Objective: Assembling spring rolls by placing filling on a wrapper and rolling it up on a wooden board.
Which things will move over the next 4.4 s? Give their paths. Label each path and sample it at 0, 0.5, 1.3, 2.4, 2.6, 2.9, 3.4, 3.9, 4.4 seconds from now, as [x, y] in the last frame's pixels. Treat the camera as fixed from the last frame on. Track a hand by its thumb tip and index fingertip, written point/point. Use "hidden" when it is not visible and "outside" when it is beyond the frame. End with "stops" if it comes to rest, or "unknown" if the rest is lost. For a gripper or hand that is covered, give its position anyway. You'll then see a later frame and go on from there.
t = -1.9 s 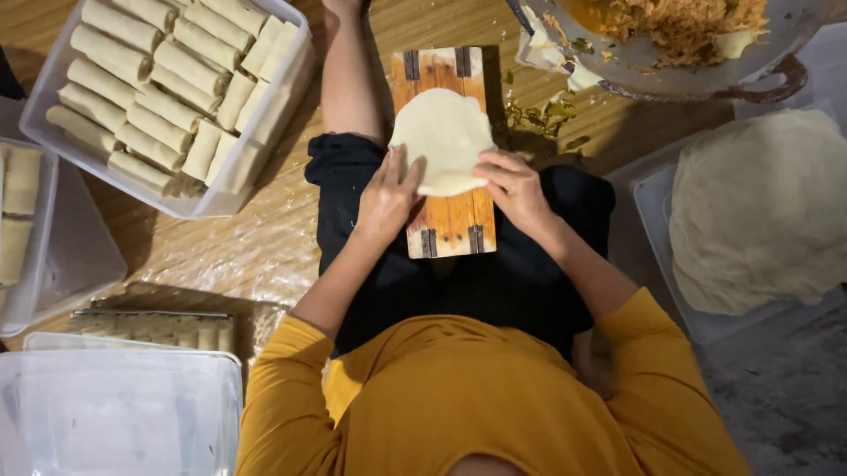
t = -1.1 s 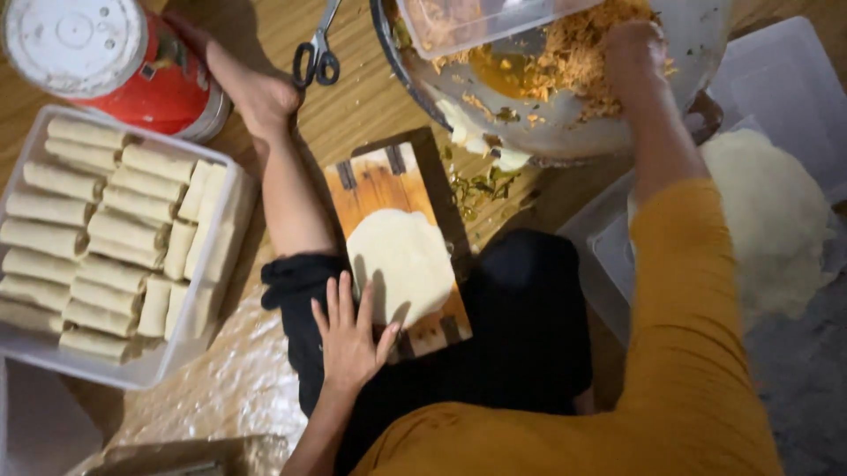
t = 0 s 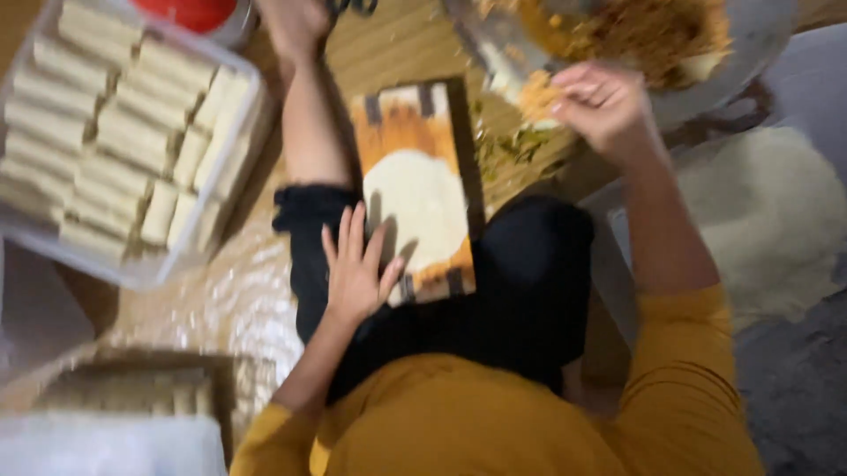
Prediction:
portion of shredded orange filling: [540, 97] [405, 245] [411, 249] [407, 251] [411, 251] [412, 257] [413, 252] [405, 253] [414, 253]
left hand: [401, 259]/[382, 225] [399, 258]/[391, 248] [388, 254]/[386, 252] [391, 255]/[388, 250] [400, 260]/[396, 248] [408, 268]/[403, 249] [410, 260]/[402, 244] [410, 282]/[414, 283] [396, 265]/[390, 269]
right hand: [560, 106]/[559, 96] [417, 247]/[410, 241] [434, 242]/[427, 237] [429, 249]/[415, 244] [426, 254]/[418, 244] [423, 263]/[414, 247] [431, 252]/[428, 245] [438, 261]/[432, 259] [442, 260]/[435, 257]

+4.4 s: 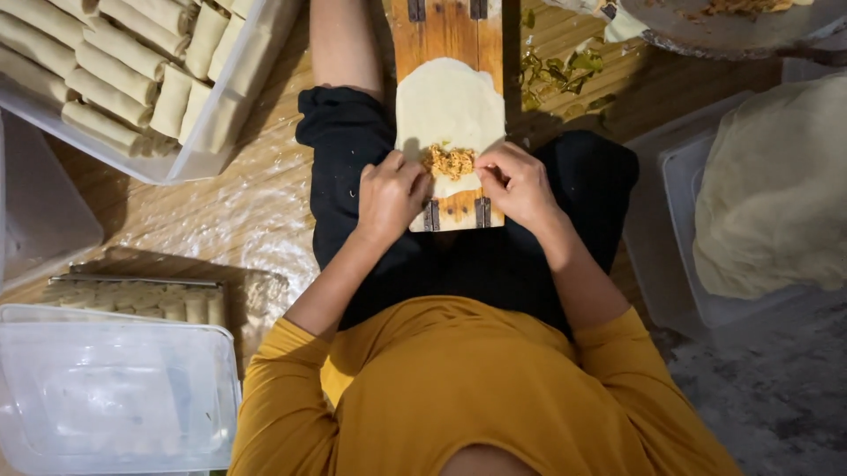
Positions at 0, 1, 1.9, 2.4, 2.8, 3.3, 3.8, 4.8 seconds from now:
round pale spring roll wrapper: [450, 126] [450, 126] [450, 126] [421, 124] [423, 125] [446, 109] [452, 107] [453, 105]
portion of shredded orange filling: [450, 163] [447, 166] [438, 156] [425, 149] [426, 143] [442, 142] hidden hidden
left hand: [428, 175]/[421, 179] [436, 184]/[436, 158] [440, 184]/[435, 183] [436, 170]/[441, 168] [436, 166]/[434, 160] [426, 166]/[424, 163] [430, 135]/[423, 133] [481, 181]/[473, 134]
right hand: [481, 173]/[474, 168] [466, 180]/[459, 161] [456, 166]/[455, 153] [460, 176]/[452, 162] [455, 171]/[452, 159] [462, 156]/[461, 150] [471, 135]/[469, 121] [491, 118]/[503, 97]

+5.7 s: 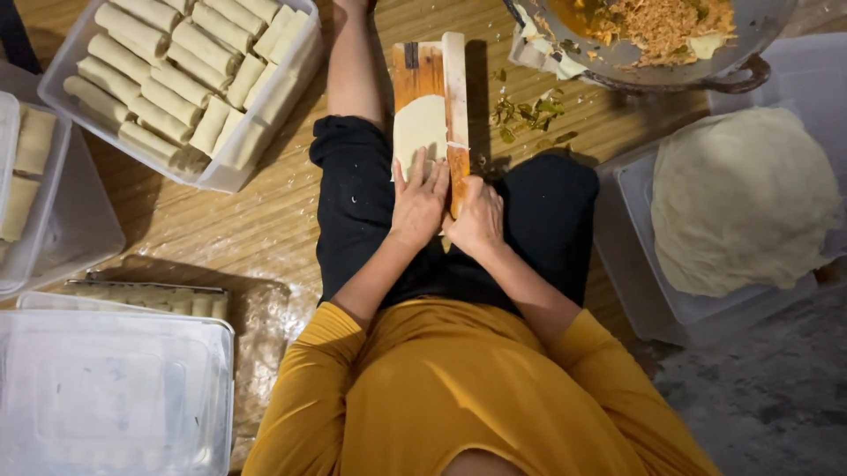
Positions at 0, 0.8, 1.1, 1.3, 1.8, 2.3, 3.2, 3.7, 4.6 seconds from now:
left hand: [438, 192]/[446, 160] [449, 192]/[439, 163] [447, 188]/[438, 160] [434, 170]/[429, 155] [439, 148]/[430, 154] [435, 148]/[427, 152] [391, 182]/[389, 188] [422, 181]/[415, 173] [435, 187]/[421, 163]
right hand: [445, 212]/[465, 181] [458, 218]/[475, 181] [469, 207]/[480, 174] [458, 195]/[460, 175] [449, 181]/[449, 181] [441, 187]/[445, 181] [405, 183]/[407, 180] [405, 144]/[413, 126] [419, 143]/[421, 143]

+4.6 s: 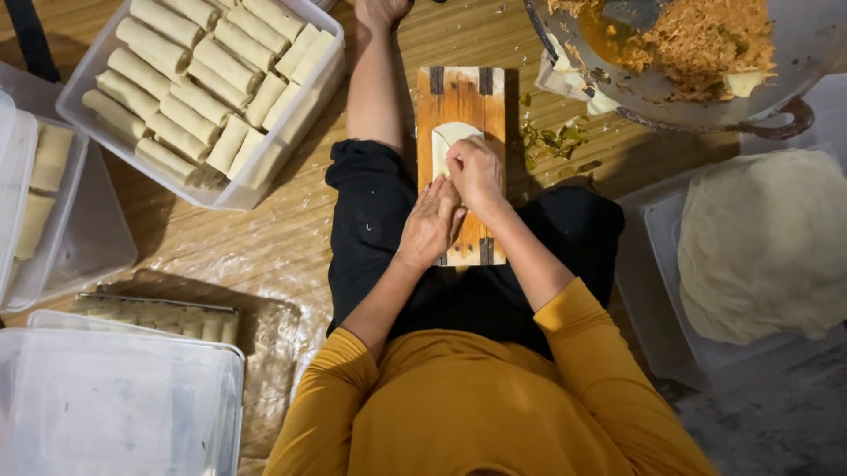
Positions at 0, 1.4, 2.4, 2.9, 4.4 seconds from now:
round pale spring roll wrapper: [457, 159] [466, 156] [466, 152] [465, 149] [465, 130]
left hand: [468, 211]/[455, 185] [464, 194]/[464, 191] [458, 170]/[453, 169] [451, 147]/[445, 147] [454, 114]/[446, 98]
right hand: [451, 162]/[453, 162] [479, 197]/[479, 197] [480, 175]/[482, 172] [486, 159]/[487, 156] [477, 133]/[483, 120]

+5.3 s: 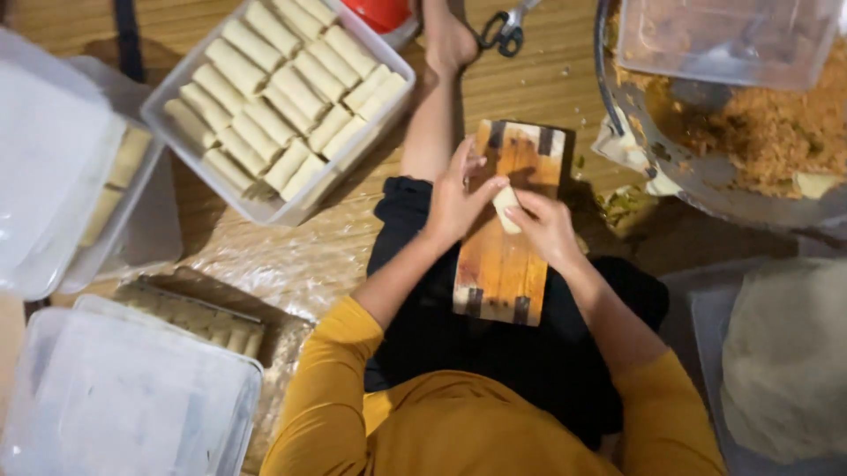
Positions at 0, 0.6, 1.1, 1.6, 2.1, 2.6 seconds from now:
round pale spring roll wrapper: [507, 208] [280, 123] [218, 72] hidden hidden hidden
left hand: [503, 191]/[480, 150] [275, 118]/[272, 118] [205, 56]/[208, 73] [213, 58]/[188, 51] [490, 215]/[480, 190] [488, 222]/[480, 199]
right hand: [507, 216]/[508, 195] [465, 234]/[464, 209] [463, 236]/[461, 217] [522, 198]/[524, 176] [735, 215]/[728, 210] outside/[845, 358]

